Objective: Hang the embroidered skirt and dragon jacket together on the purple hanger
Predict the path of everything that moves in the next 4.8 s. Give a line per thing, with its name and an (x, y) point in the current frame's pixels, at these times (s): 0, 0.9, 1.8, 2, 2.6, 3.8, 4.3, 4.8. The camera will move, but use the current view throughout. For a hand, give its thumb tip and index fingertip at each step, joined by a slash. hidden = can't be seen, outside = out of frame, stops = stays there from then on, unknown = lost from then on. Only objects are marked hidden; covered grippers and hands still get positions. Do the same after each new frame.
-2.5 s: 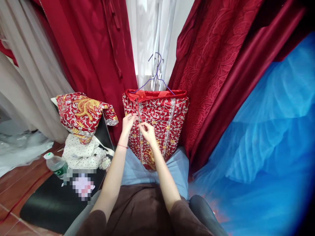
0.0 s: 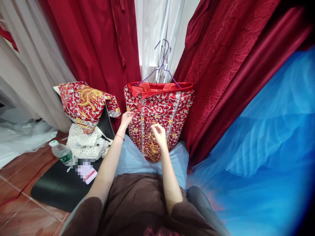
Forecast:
red embroidered skirt: (158, 119) (158, 120) (158, 120) (158, 120) (159, 119) (158, 121) (158, 118) (154, 113)
right hand: (151, 126)/(151, 129) (152, 127)/(152, 130) (163, 114)/(161, 117) (164, 111)/(162, 113) (144, 102)/(143, 97) (147, 88)/(146, 91) (143, 99)/(143, 100) (147, 88)/(143, 89)

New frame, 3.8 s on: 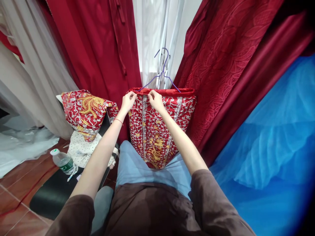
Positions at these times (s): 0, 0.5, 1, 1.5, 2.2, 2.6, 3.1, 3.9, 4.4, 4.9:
red embroidered skirt: (159, 127) (159, 122) (154, 116) (156, 113) (158, 110) (157, 111) stops
left hand: (137, 93)/(136, 98) (135, 102)/(135, 104) (145, 100)/(144, 103) (146, 105)/(143, 105) (137, 96)/(136, 98) (133, 98)/(133, 98) (134, 96)/(134, 97) (130, 95)/(131, 96) (133, 95)/(132, 88) (132, 86)/(132, 87)
right hand: (148, 94)/(147, 97) (144, 105)/(144, 106) (148, 95)/(144, 96) (147, 101)/(143, 101) (148, 97)/(147, 98) (155, 96)/(154, 98) (156, 96)/(154, 96) (155, 100)/(156, 102) (164, 101)/(163, 98) (184, 94)/(184, 95)

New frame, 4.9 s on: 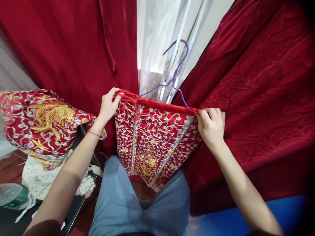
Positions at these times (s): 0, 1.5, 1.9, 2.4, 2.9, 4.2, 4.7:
red embroidered skirt: (155, 140) (228, 222) (228, 222) (228, 222) (228, 222) (156, 171) (156, 163)
red and gold dragon jacket: (43, 125) (122, 159) (145, 164) (143, 164) hidden (97, 134) (97, 134)
left hand: (123, 92)/(123, 93) (135, 127)/(136, 121) (123, 155)/(131, 128) (132, 125)/(127, 126) unknown
right hand: (198, 115)/(196, 115) (114, 140)/(104, 137) (149, 127)/(147, 127) (148, 134)/(152, 129) (129, 104)/(129, 88) (132, 117)/(132, 111) (131, 98)/(133, 107)

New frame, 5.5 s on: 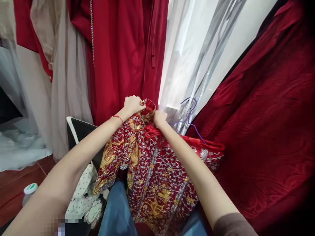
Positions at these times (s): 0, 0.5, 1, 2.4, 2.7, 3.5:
red and gold dragon jacket: (123, 144) (131, 132) (132, 129) (135, 145) (132, 152) (136, 154)
left hand: (147, 106)/(140, 106) (130, 109)/(125, 104) (131, 97)/(132, 99) (150, 123)/(144, 123) (152, 125)/(149, 117) (163, 122)/(171, 122)

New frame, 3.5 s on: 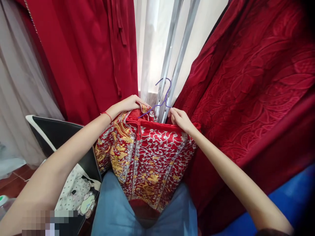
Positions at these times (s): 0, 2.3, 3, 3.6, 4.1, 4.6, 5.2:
red embroidered skirt: (155, 161) (155, 161) (155, 161) (155, 161) (155, 161) (157, 163) (154, 168)
red and gold dragon jacket: (117, 144) (124, 142) (124, 146) (124, 147) (124, 146) (126, 138) (130, 128)
right hand: (170, 108)/(169, 117) (166, 104)/(170, 110) (165, 106)/(169, 112) (163, 110)/(163, 112) unknown

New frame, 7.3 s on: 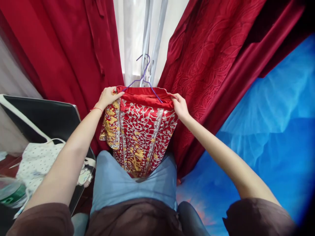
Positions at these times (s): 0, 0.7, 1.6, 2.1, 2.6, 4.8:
red and gold dragon jacket: (112, 121) (100, 121) (108, 122) (152, 124) (151, 124) (136, 119)
purple wire hanger: (143, 79) (141, 72) (144, 77) (147, 76) stops
right hand: (172, 98)/(169, 99) (175, 92)/(177, 94) (173, 106)/(172, 104) (144, 114)/(142, 109) (145, 111)/(150, 107) (141, 114)/(142, 113)

